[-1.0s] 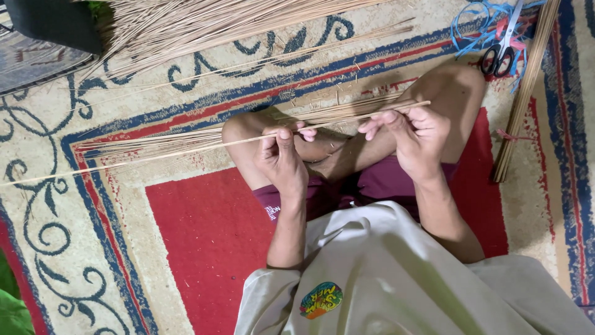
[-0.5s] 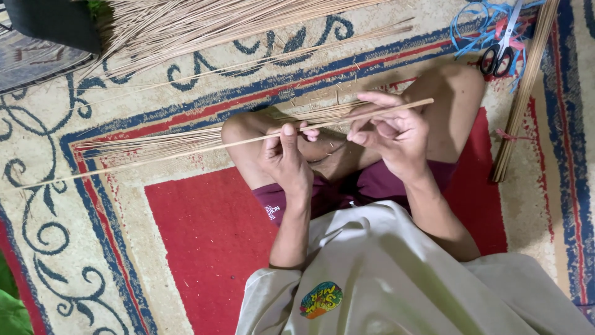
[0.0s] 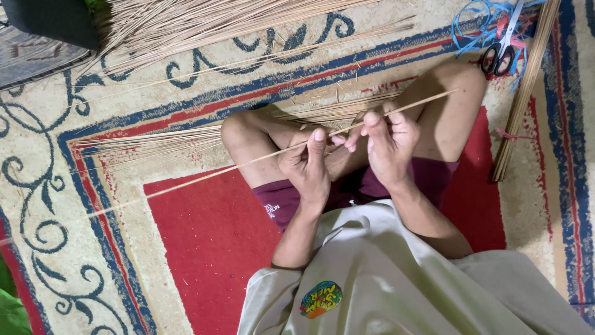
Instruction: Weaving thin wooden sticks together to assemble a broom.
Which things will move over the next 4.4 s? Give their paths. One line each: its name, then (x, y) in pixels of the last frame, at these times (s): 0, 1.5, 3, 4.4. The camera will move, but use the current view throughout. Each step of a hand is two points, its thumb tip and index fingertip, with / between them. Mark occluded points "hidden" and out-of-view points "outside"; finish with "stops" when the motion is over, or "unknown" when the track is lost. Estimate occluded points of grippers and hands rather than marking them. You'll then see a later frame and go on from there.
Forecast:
long thin wooden stick: (253, 161) (259, 165) (238, 145) (229, 146)
left hand: (325, 130)/(332, 138) (334, 134)/(343, 142) (304, 126)/(321, 124) (295, 125)/(313, 123)
right hand: (368, 116)/(362, 131) (370, 119)/(372, 118) (368, 119)/(356, 112) (360, 126)/(358, 137)

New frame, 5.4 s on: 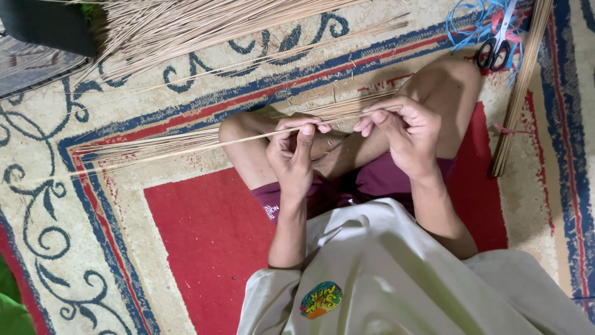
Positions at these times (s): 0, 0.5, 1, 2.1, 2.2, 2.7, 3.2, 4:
long thin wooden stick: (206, 147) (190, 146) (192, 152) (194, 153) (194, 153) (190, 153) (187, 153) (186, 149)
left hand: (310, 124)/(318, 123) (298, 124)/(308, 124) (309, 126)/(317, 127) (308, 130)/(318, 130) (310, 129)/(319, 128) (302, 127)/(312, 125) (309, 126)/(318, 125) (323, 118)/(321, 110)
right hand: (375, 111)/(365, 108) (376, 115)/(383, 93) (367, 114)/(369, 114) (387, 116)/(365, 126) (379, 112)/(365, 124) (349, 128)/(346, 134) (366, 116)/(364, 102) (377, 94)/(371, 122)

